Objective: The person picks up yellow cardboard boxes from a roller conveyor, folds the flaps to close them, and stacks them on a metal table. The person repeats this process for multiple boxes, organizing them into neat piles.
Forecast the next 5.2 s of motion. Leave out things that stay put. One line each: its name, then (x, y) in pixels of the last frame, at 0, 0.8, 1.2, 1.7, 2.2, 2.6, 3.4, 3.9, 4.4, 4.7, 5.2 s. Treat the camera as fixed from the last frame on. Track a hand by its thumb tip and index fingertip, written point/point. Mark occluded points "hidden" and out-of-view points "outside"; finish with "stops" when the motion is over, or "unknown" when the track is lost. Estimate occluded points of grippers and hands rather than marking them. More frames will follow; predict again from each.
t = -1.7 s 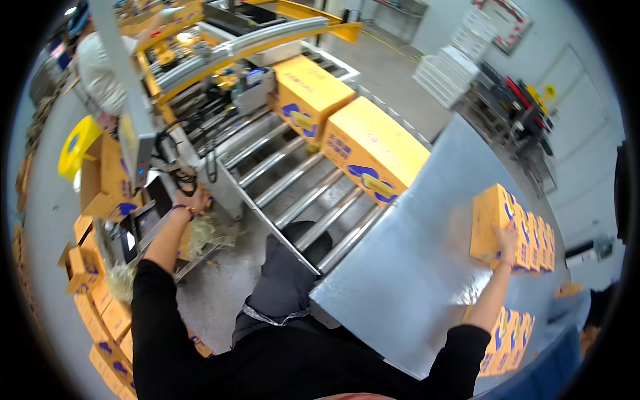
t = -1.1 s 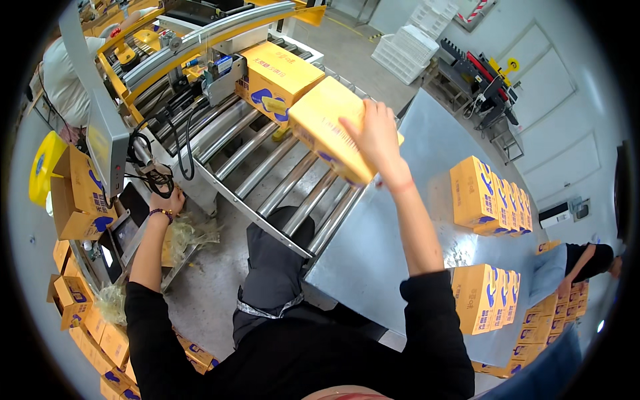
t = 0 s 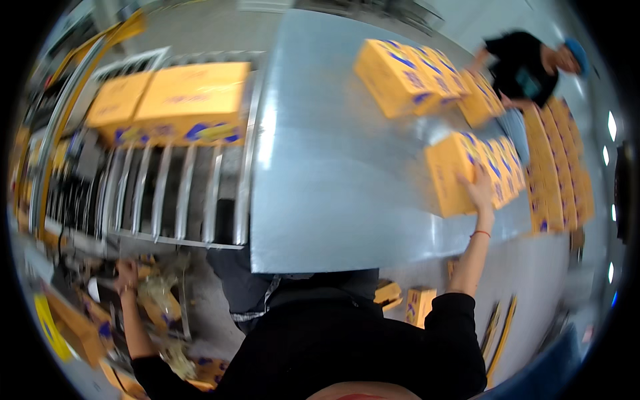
yellow cardboard box: (456, 174) (474, 185) stops
yellow cardboard box: (192, 103) (213, 141) (258, 150) (442, 166) (472, 163) stops
yellow cardboard box: (120, 108) (120, 108) (120, 108) (120, 108) (201, 107) (177, 168) (428, 174) (437, 167) stops
yellow cardboard box: hidden hidden hidden (107, 122) (107, 122) (107, 122) (107, 122) (107, 122) (170, 148) (187, 169) (357, 89)
right hand: (459, 172)/(474, 156) (191, 173)/(174, 138) (248, 187)/(237, 132) (446, 166)/(461, 141) (220, 82)/(225, 52) (187, 198)/(149, 158) (437, 168)/(449, 145) (301, 94)/(291, 83) (176, 135)/(170, 106) (175, 196)/(153, 145) (346, 80)/(370, 63)

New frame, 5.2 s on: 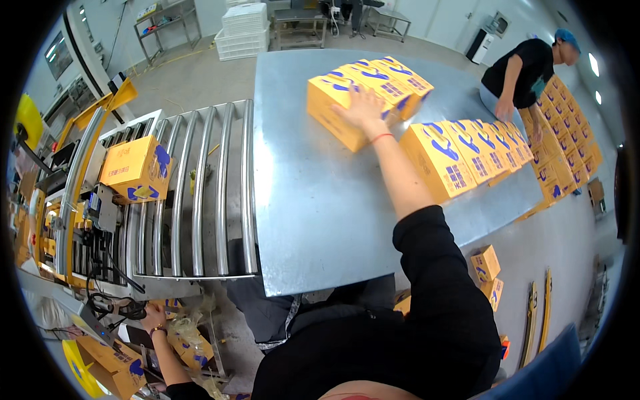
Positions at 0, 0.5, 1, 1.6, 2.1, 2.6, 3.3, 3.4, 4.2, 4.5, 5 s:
yellow cardboard box: (345, 110) (374, 99) stops
yellow cardboard box: (138, 168) (138, 168) (138, 168) (138, 168) (138, 168) (138, 168) (138, 168) (138, 168) (318, 190) (425, 187) (457, 172)
right hand: (334, 104)/(353, 83) (328, 146)/(322, 119) (322, 173)/(333, 152) (313, 182)/(329, 173) (313, 210)/(330, 205) (311, 215)/(328, 209) (309, 203)/(315, 201) (319, 173)/(316, 166) (320, 225)/(314, 167) (417, 191)/(450, 162) (352, 135)/(354, 113)

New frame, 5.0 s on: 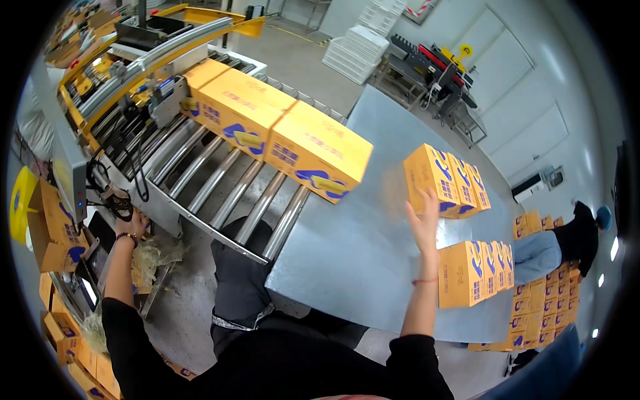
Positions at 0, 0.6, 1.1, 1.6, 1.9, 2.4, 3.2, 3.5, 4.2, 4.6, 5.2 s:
yellow cardboard box: (320, 150) (332, 222) (410, 264) (444, 284) (418, 286) (362, 296) (350, 286) (349, 283) (342, 284) (343, 283) (348, 285)
left hand: (142, 215)/(138, 212) (141, 216)/(138, 218) (141, 215)/(137, 216) (139, 215)/(134, 218) (162, 250)/(161, 252) (305, 304)/(308, 296) (325, 305)/(322, 304) (325, 308)/(323, 303) (328, 306)/(331, 298) (319, 309)/(315, 300) (308, 305)/(311, 294)
right hand: (408, 203)/(420, 187) (340, 249)/(354, 197) (409, 270)/(438, 244) (445, 284)/(471, 273) (422, 306)/(449, 270) (376, 293)/(372, 260) (376, 296)/(371, 273) (377, 296)/(372, 274) (379, 298)/(376, 274) (378, 297)/(375, 274) (374, 297)/(372, 273)

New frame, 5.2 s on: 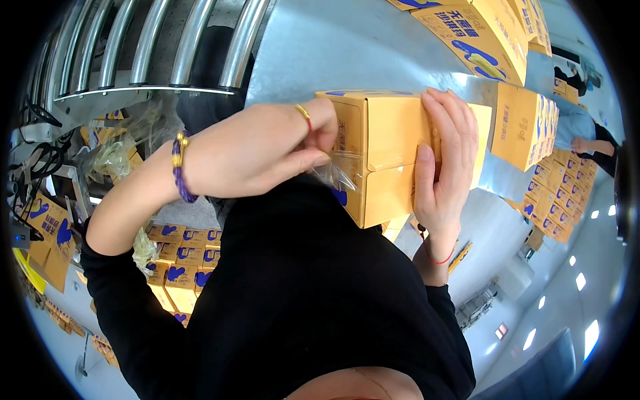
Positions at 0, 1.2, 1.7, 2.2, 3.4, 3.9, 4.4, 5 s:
yellow cardboard box: (400, 155) (401, 152) (480, 143) (526, 172) (540, 183) hidden hidden hidden
yellow cardboard box: (480, 45) (480, 45) (480, 45) (480, 45) (504, 178) hidden hidden (511, 173)
yellow cardboard box: hidden hidden outside outside outside (497, 91) (417, 133) (434, 142)
left hand: (314, 160)/(317, 139) (327, 150)/(338, 158) (278, 171)/(293, 178) (244, 142)/(248, 146) (252, 137)/(255, 142) (252, 143)/(255, 143) (359, 141)/(335, 138) (353, 143)/(357, 144)
right hand: (427, 143)/(426, 100) (429, 142)/(430, 98) (483, 162)/(505, 156) (525, 119)/(538, 117) (510, 170)/(526, 182) (511, 71)/(518, 63) (435, 85)/(444, 66) (370, 168)/(394, 151)

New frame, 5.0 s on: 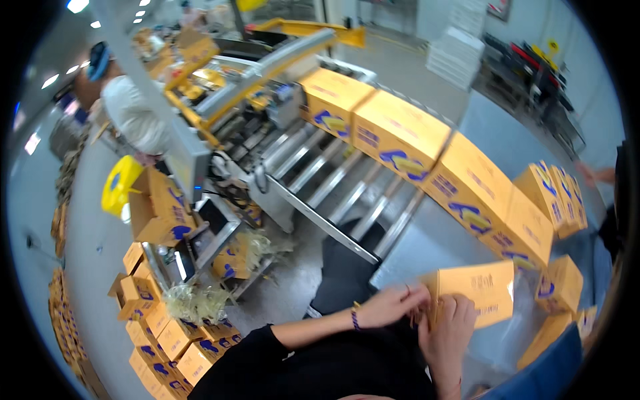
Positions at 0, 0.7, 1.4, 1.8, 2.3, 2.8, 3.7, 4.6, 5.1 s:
yellow cardboard box: (468, 298) (457, 288) (444, 274) (441, 273) (446, 277) (449, 279) (474, 284) (546, 330) (546, 330)
yellow cardboard box: (335, 100) (335, 100) (335, 100) (335, 100) (335, 100) (335, 100) (335, 100) (335, 100) (492, 239)
left hand: (424, 294)/(425, 298) (421, 298)/(427, 285) (422, 302)/(427, 290) (420, 308)/(420, 300) (401, 303)/(398, 299) (411, 297)/(408, 291) (370, 301)/(379, 311) (243, 216)/(242, 214) (251, 204)/(244, 206)
right hand: (429, 309)/(444, 296) (425, 308)/(431, 302) (430, 306)/(432, 300) (464, 285)/(471, 261) (461, 285)/(467, 261) (459, 285)/(465, 260) (504, 285)/(515, 274) (539, 247)/(549, 237) (477, 254)/(496, 217)

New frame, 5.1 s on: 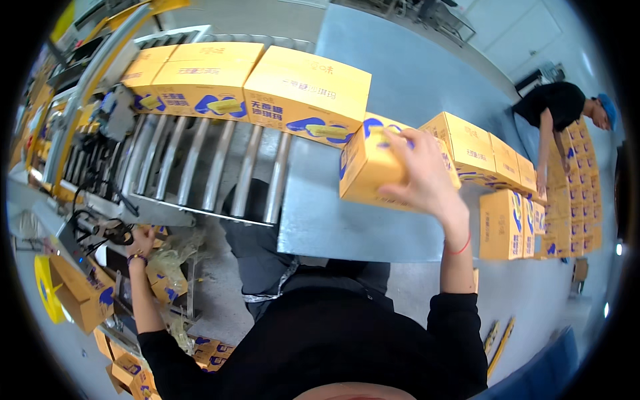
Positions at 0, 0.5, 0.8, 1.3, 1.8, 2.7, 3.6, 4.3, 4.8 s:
yellow cardboard box: (395, 165) (436, 253) (489, 248) (523, 207) stops
yellow cardboard box: (460, 148) (460, 148) (460, 148) (477, 178) (487, 234) (508, 209) stops
yellow cardboard box: (308, 95) (308, 95) (308, 95) (308, 95) (308, 95) (424, 134) (483, 211) (450, 201) (450, 201)
yellow cardboard box: (205, 80) (205, 80) (205, 80) (205, 80) (205, 80) (205, 80) (205, 80) (205, 80) (426, 126)
right hand: (388, 179)/(395, 133) (413, 278)/(440, 246) (489, 238)/(507, 232) (450, 155)/(455, 152) (482, 248)/(495, 243) (429, 103)/(434, 95) (479, 206)/(504, 205) outside/(250, 345) (415, 103)/(427, 91)

